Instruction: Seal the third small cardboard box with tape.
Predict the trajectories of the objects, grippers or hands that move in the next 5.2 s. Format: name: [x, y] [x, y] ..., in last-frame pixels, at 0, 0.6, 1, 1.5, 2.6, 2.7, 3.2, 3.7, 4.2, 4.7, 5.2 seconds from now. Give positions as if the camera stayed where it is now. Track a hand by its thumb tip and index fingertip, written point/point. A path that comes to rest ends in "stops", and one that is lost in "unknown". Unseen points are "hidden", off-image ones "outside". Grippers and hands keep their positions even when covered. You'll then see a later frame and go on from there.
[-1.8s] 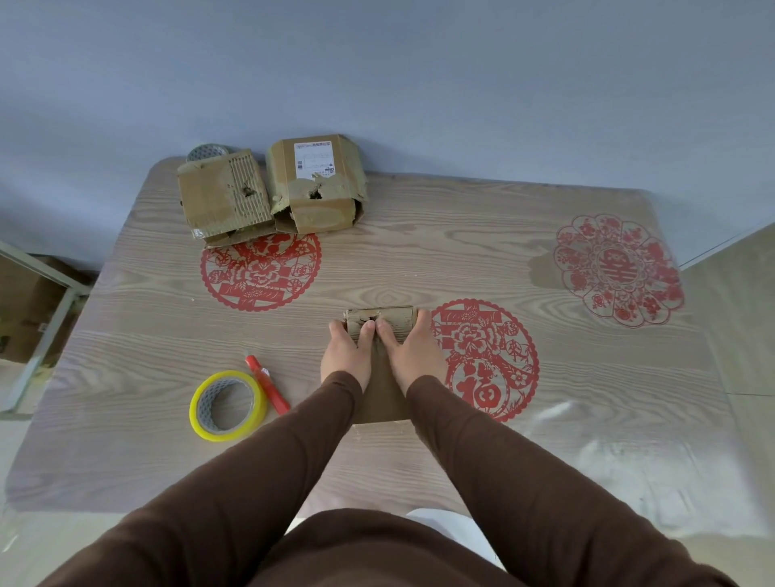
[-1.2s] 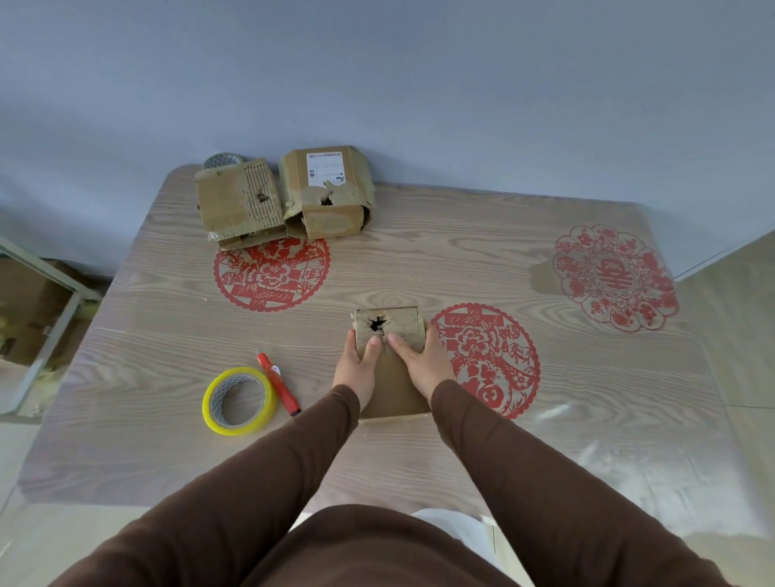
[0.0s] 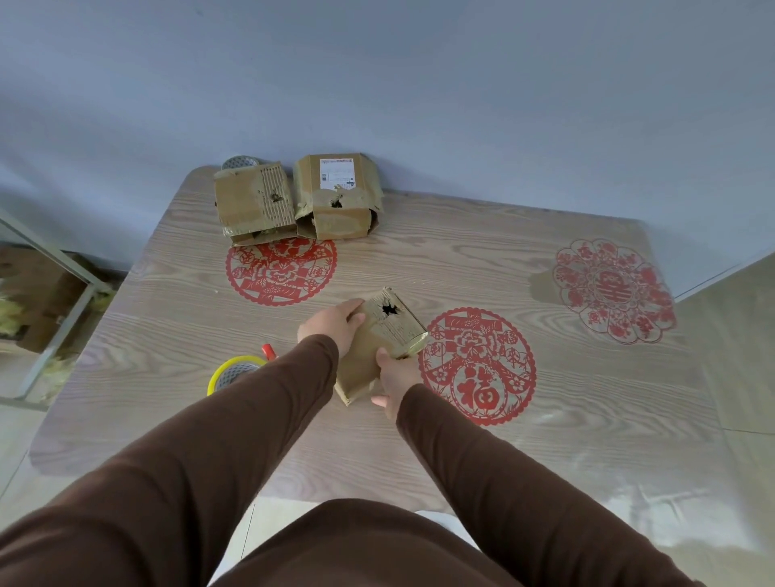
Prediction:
yellow tape roll: [236, 376] [236, 376] [236, 383] [252, 391] [368, 324] [373, 320] [430, 357] [455, 381] [444, 379] stops
red utility knife: [270, 355] [270, 355] [270, 355] [248, 354] [425, 303] [419, 338] [447, 333] [468, 345] [449, 347] stops
left hand: [359, 309]/[359, 295] [294, 350]/[285, 324] [280, 385]/[248, 349] [259, 371]/[258, 365] [354, 289]/[348, 289] [354, 286]/[349, 290] [378, 272]/[376, 274] [373, 281]/[368, 285] [376, 287]/[369, 298] [369, 291]/[375, 298] [401, 355]/[368, 292]
right hand: [378, 353]/[384, 352] [337, 331]/[335, 299] [290, 384]/[295, 358] [260, 358]/[268, 366] [406, 295]/[388, 317] [397, 316]/[383, 297] [422, 334]/[401, 325] [448, 350]/[437, 351] [436, 354]/[423, 347] [436, 355]/[423, 343] [434, 359]/[424, 347]

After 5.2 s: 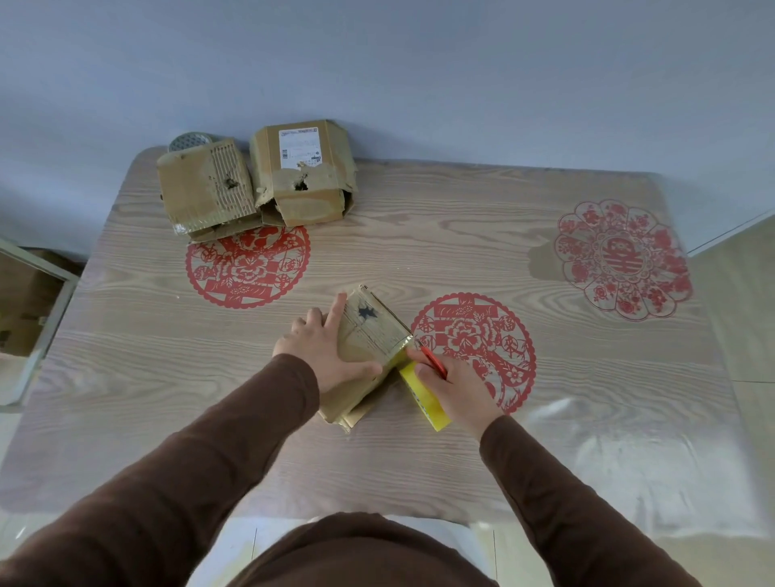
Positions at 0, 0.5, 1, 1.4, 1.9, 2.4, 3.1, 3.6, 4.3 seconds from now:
small cardboard box with a hole: [361, 352] [346, 347] [324, 340] [318, 329] [323, 314] [316, 310] stops
yellow tape roll: [425, 395] [418, 375] [373, 318] [353, 295] [381, 384] [362, 384] [360, 394] [351, 393] [331, 409]
red utility knife: [432, 359] [436, 345] [395, 284] [387, 298] [402, 364] [382, 376] [368, 350] [392, 333] [358, 311]
left hand: [382, 363]/[342, 291] [368, 359]/[343, 281] [327, 308]/[328, 267] [349, 344]/[332, 278] [335, 332]/[345, 276] [314, 355]/[324, 302] [356, 354]/[360, 360] [348, 350]/[351, 358] [345, 364]/[344, 371]
right hand: [419, 364]/[409, 349] [415, 345]/[404, 325] [374, 286]/[362, 268] [363, 300]/[357, 298] [382, 358]/[381, 375] [365, 364]/[363, 359] [376, 339]/[394, 354] [397, 324]/[415, 344] [355, 328]/[359, 299]

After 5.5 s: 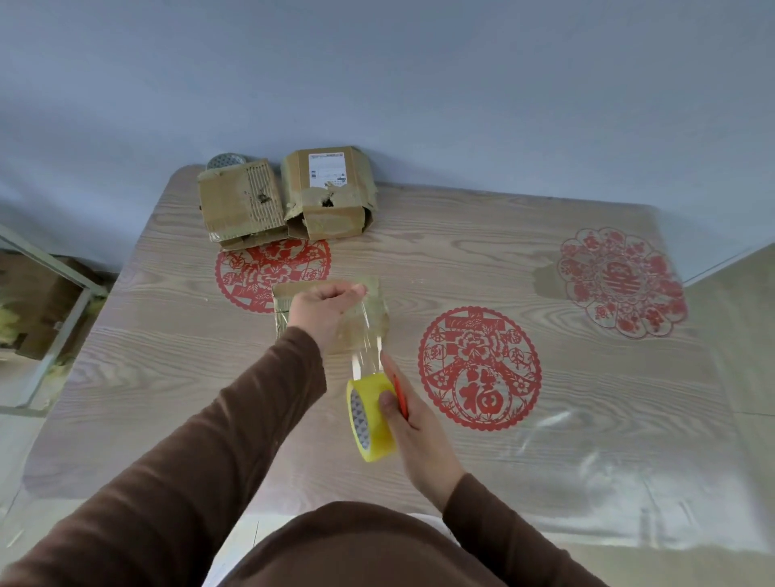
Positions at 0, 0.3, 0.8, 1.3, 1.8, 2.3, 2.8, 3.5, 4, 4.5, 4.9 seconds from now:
yellow tape roll: [371, 418] [376, 438] [384, 425] [381, 421] [383, 416] [399, 365] [401, 352] [394, 333] [409, 398] [404, 393] [396, 344]
red utility knife: [400, 397] [398, 401] [388, 390] [384, 387] [386, 380] [412, 334] [418, 313] [414, 324] [413, 361] [406, 356] [407, 304]
left hand: [360, 292]/[360, 294] [358, 246]/[357, 246] [366, 269]/[355, 274] [367, 265]/[371, 259] [374, 322]/[368, 274] [337, 317]/[345, 273] [341, 304]/[346, 284] [367, 340]/[364, 277] [379, 333]/[379, 281] [357, 347]/[367, 278] [349, 338]/[349, 272]
right hand: [379, 389]/[382, 351] [383, 396]/[378, 366] [385, 389]/[382, 359] [379, 385]/[375, 359] [382, 379]/[378, 354] [396, 330]/[389, 316] [405, 315]/[393, 305] [397, 326]/[399, 293] [404, 360]/[396, 340] [397, 360]/[393, 339] [393, 310]/[384, 295]

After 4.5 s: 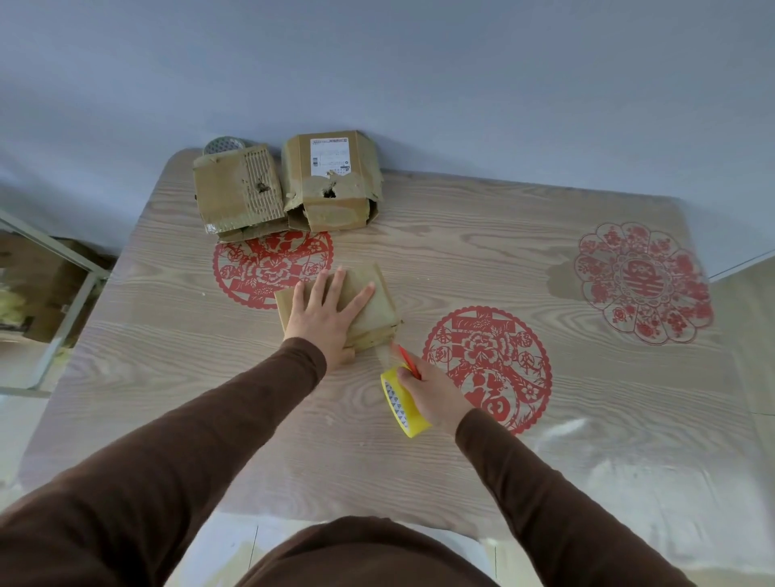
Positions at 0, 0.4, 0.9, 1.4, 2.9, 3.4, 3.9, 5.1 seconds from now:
small cardboard box with a hole: [339, 312] [334, 328] [318, 341] [318, 328] [186, 228] [108, 165] outside [129, 279]
yellow tape roll: [404, 402] [397, 353] [366, 313] [411, 384] [309, 353] [265, 352] [163, 350] [275, 337]
red utility knife: [408, 362] [409, 310] [400, 297] [425, 350] [341, 341] [381, 238] [210, 181] [282, 254]
left hand: [357, 350]/[368, 278] [347, 342]/[350, 270] [341, 330]/[344, 270] [353, 330]/[358, 281] [237, 268]/[257, 212] unknown
right hand: [398, 367]/[394, 343] [393, 318]/[385, 299] [374, 292]/[371, 274] [411, 352]/[393, 338] [318, 346]/[326, 296] [334, 213]/[316, 156] [119, 176]/[80, 101] [249, 270]/[264, 189]

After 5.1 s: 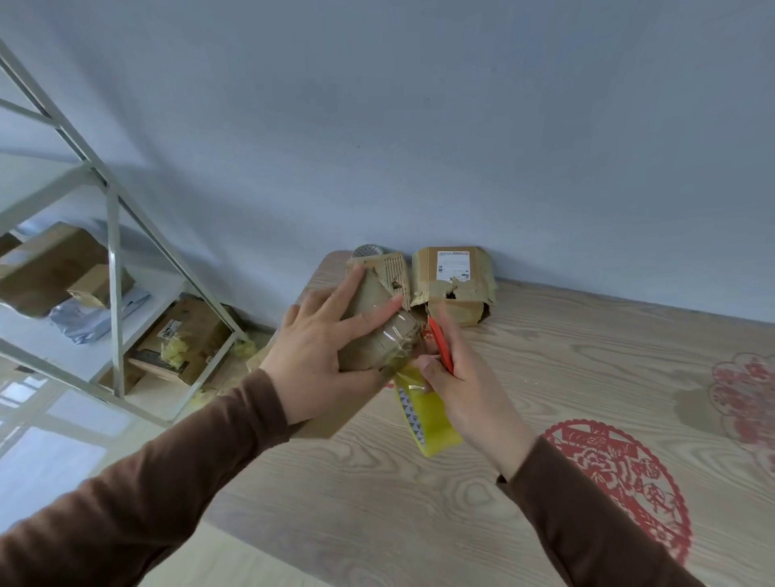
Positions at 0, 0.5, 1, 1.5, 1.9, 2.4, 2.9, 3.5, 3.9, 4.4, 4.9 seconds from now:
small cardboard box with a hole: [345, 351] [373, 424] [396, 437] [398, 438] [402, 435] [405, 429] [405, 404] stops
yellow tape roll: [427, 411] [467, 432] [462, 447] [451, 442] [461, 456] [484, 536] [439, 519] [427, 519] [424, 519] [423, 515] [385, 521]
red utility knife: [441, 346] [524, 438] [490, 438] [480, 466] [488, 462] [506, 513] [465, 522] [474, 483] [441, 460] [478, 433] [436, 431]
left hand: [388, 371]/[402, 296] [385, 392]/[396, 338] [417, 407]/[428, 382] [434, 469]/[422, 390] [433, 462]/[425, 392] [435, 456]/[447, 403] [417, 429]/[446, 392] [437, 474]/[438, 479] [426, 469]/[434, 476] [426, 466]/[430, 473] [401, 473]/[400, 483]
right hand: [416, 356]/[434, 298] [493, 411]/[479, 374] [466, 444]/[464, 413] [462, 463]/[454, 456] [466, 456]/[458, 442] [487, 512]/[480, 497] [444, 511]/[439, 498] [452, 483]/[474, 489] [449, 452]/[461, 467] [457, 442]/[473, 439] [432, 453]/[444, 431]

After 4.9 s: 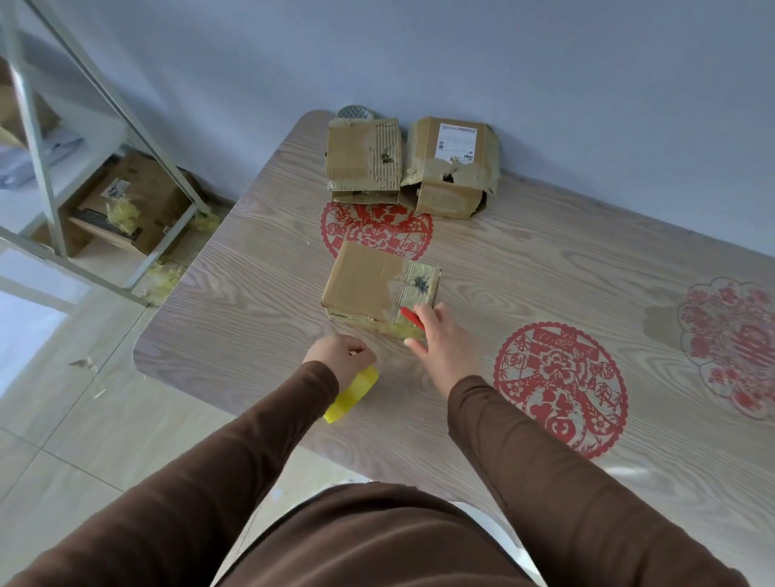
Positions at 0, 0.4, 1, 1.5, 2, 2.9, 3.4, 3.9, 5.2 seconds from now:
small cardboard box with a hole: [381, 289] [381, 289] [381, 289] [381, 289] [410, 301] [445, 316] [452, 324] [452, 324] [455, 331]
yellow tape roll: [350, 395] [339, 396] [299, 388] [309, 357] [291, 339] stops
red utility knife: [412, 318] [362, 339] [324, 370] [340, 342] stops
left hand: [372, 354]/[369, 363] [358, 352]/[363, 356] [323, 361]/[314, 364] [330, 330]/[280, 293] [365, 318]/[354, 297] [434, 364]/[445, 302] [447, 329]/[448, 290] [431, 299]/[417, 257] [405, 300]/[394, 282]
right hand: [405, 338]/[421, 318] [357, 347]/[364, 320] [318, 355]/[323, 344] [435, 349]/[435, 341] [468, 322]/[469, 306] [459, 361]/[482, 325] [459, 342]/[475, 303] [489, 316]/[509, 284] [516, 312]/[515, 309]

